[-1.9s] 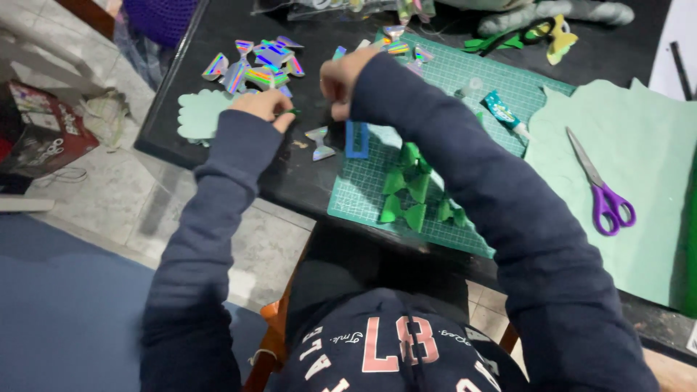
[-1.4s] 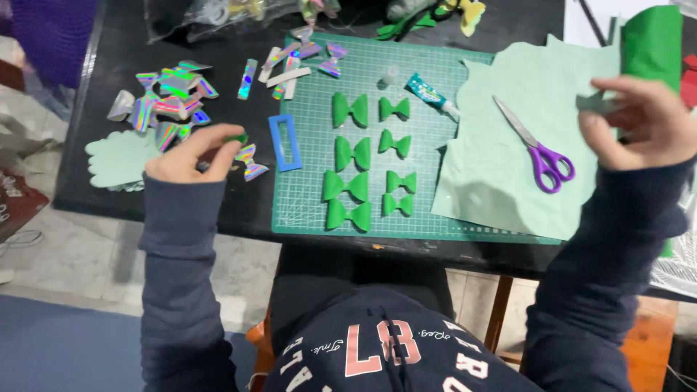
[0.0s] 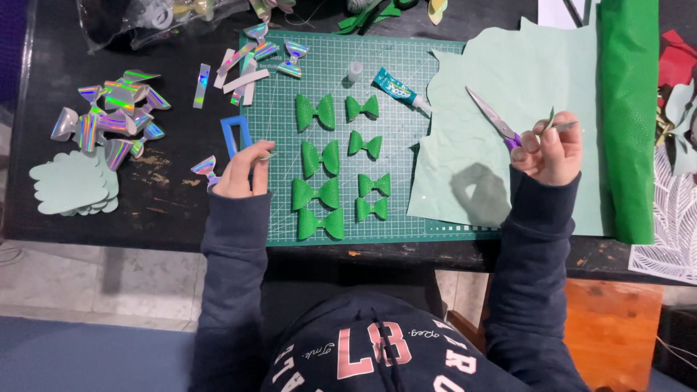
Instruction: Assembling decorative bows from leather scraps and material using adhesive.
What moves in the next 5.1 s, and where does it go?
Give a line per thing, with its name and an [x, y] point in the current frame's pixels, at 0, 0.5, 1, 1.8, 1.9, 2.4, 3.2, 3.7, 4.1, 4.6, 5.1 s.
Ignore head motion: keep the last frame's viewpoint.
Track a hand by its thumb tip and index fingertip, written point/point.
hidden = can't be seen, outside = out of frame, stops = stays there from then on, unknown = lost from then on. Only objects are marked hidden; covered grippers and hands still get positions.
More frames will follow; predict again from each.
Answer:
flat green leather bow tail piece: [556, 122] [503, 135] [423, 189] [341, 229] [337, 228] [337, 214] [311, 111] [310, 112] hidden hidden hidden
flat green leather bow tail piece: [265, 157] [285, 139] [280, 140] [280, 140] [280, 140] [280, 140] hidden hidden [306, 120] [321, 138] [326, 158]
left hand: [265, 158]/[264, 151] [278, 145]/[276, 139] [313, 174]/[314, 157] [348, 237]/[358, 221] [347, 232]/[359, 221] [333, 210]/[338, 203] [305, 111]/[278, 111] [290, 128]/[276, 120] [302, 122]/[291, 109] [312, 140]/[305, 131] [320, 152]/[313, 148]
right hand: [549, 133]/[557, 127] [498, 141]/[509, 131] [425, 181]/[423, 170] [374, 243]/[354, 231] [374, 244]/[356, 232] [360, 218]/[354, 209] [324, 111]/[330, 84] [330, 103]/[337, 84] [323, 125]/[321, 101] [345, 136]/[346, 125] [342, 157]/[349, 145]

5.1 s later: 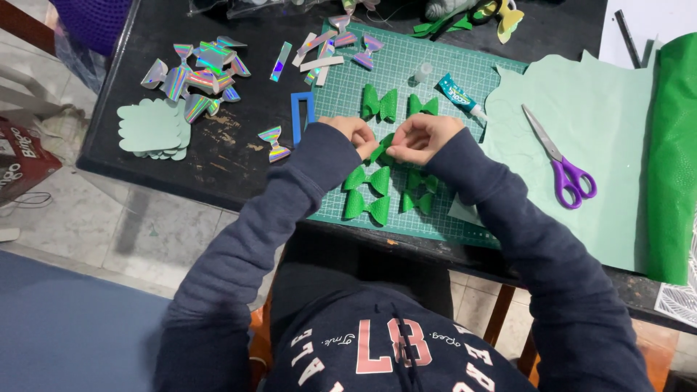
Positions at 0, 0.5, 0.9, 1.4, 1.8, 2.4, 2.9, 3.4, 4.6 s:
small green leather bow: [423, 106] [426, 109] [402, 104] [381, 111] stops
small green leather bow: [419, 144] [419, 144] [419, 144] [421, 145] [396, 153] [402, 155] [379, 155] stops
small green leather bow: [423, 181] [423, 181] [423, 181] [423, 181] [423, 181] [423, 181] [423, 181] [429, 183] [370, 186]
large green leather bow: [366, 208] [366, 208] [366, 208] [366, 208] [366, 208] [366, 208] [366, 208] [366, 208] [392, 212]
left hand: [375, 144]/[368, 140] [356, 135]/[342, 126] [314, 158]/[306, 154] [296, 183]/[291, 177] [322, 196]/[318, 189] [325, 207]/[323, 201] [317, 213]/[314, 207] [328, 222]/[325, 214] [372, 233]/[372, 222]
right hand: [393, 153]/[401, 144] [434, 125]/[442, 103] [408, 117]/[420, 93] [432, 164]/[435, 141] [399, 164]/[399, 139] [412, 173]/[418, 150] [419, 173]/[423, 148] [441, 199]/[443, 178] [440, 209]/[446, 184]

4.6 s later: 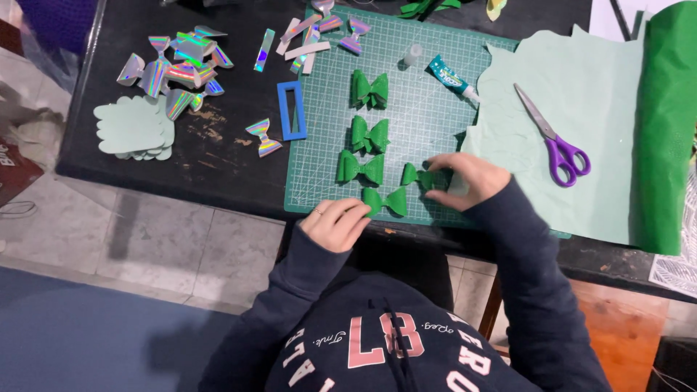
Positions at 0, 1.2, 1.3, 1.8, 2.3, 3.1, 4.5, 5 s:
teal glue tube: [451, 78] [446, 183] [443, 185] [428, 191] [429, 188] [428, 190] stops
left hand: [365, 218]/[365, 207] [417, 254]/[406, 211] [416, 256]/[403, 210] [412, 254]/[402, 213] stops
right hand: [434, 189]/[440, 163] [443, 194]/[440, 184] [437, 195]/[435, 185] [422, 203]/[419, 197] [425, 201]/[426, 196] stops

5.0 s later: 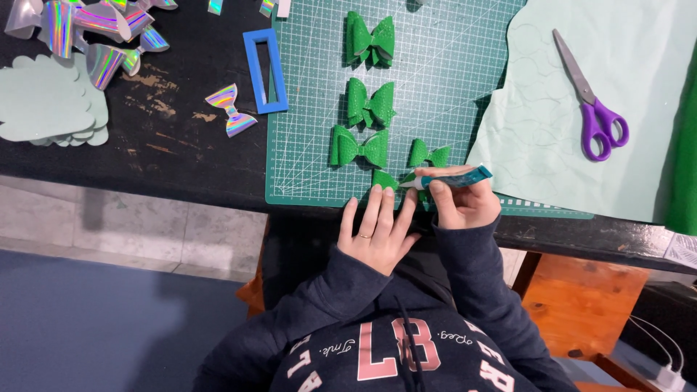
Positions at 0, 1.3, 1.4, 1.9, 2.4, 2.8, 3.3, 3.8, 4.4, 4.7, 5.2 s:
small green leather bow: [428, 155] [428, 155] [428, 155] [443, 154] [416, 190] [410, 188] [407, 189] [406, 188] [407, 186] [407, 186] [409, 180]
large green leather bow: [394, 183] [404, 180] [404, 182] [413, 186] [415, 199] [411, 194] [408, 195] [407, 194] [408, 192] [409, 192] [410, 185]
teal glue tube: [451, 179] [478, 65] [465, 64] [491, 80] stops
left hand: [414, 231]/[412, 195] [416, 229]/[418, 192] [414, 230]/[419, 195] [390, 210]/[394, 195] [406, 209]/[414, 185] [396, 204]/[402, 189] [393, 203]/[402, 190] [388, 201]/[399, 189] [384, 206]/[401, 188] [385, 205]/[404, 186] [399, 214]/[409, 184]
right hand: [436, 180]/[438, 173] [469, 75]/[483, 49] [459, 74]/[476, 42] [453, 173]/[461, 150] [431, 206]/[434, 187] [427, 203]/[428, 187] [423, 203]/[423, 188] [423, 202]/[426, 188] [423, 201]/[421, 190] [427, 202]/[423, 192] [431, 203]/[427, 192]

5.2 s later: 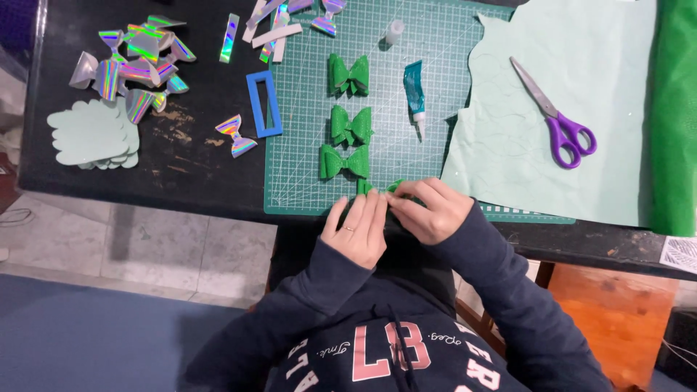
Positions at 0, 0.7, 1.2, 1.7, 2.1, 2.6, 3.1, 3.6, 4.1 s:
clear plastic tube jar: hidden hidden hidden hidden [432, 229] [414, 222] [412, 220] [416, 213] [413, 214]
black round jar lid: hidden hidden hidden hidden [498, 200] [450, 211] [450, 207] [480, 152] [475, 139]
left hand: [375, 223]/[380, 194] [374, 231]/[376, 194] [378, 236]/[375, 197] [405, 242]/[373, 192] [420, 279]/[369, 190] [400, 254]/[369, 188] [398, 245]/[367, 189] stops
right hand: [401, 210]/[395, 199] [487, 93]/[476, 65] unknown

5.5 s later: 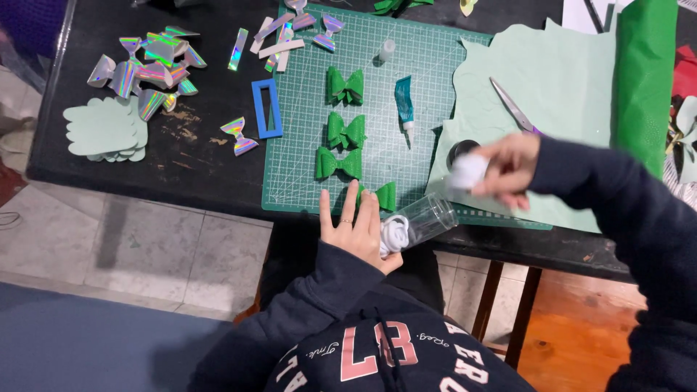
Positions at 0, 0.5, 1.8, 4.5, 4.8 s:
clear plastic tube jar: [417, 223] [415, 223] [416, 223] outside outside
black round jar lid: [462, 152] [462, 152] [447, 208] hidden hidden
coiled white elastic band: [467, 173] [430, 71] stops
left hand: [396, 252]/[369, 196] [395, 252]/[367, 196] [398, 250]/[371, 197] [388, 241]/[373, 198] [381, 237]/[372, 197]
right hand: [477, 188]/[460, 181] [453, 93]/[448, 66] [462, 229]/[436, 190] unknown

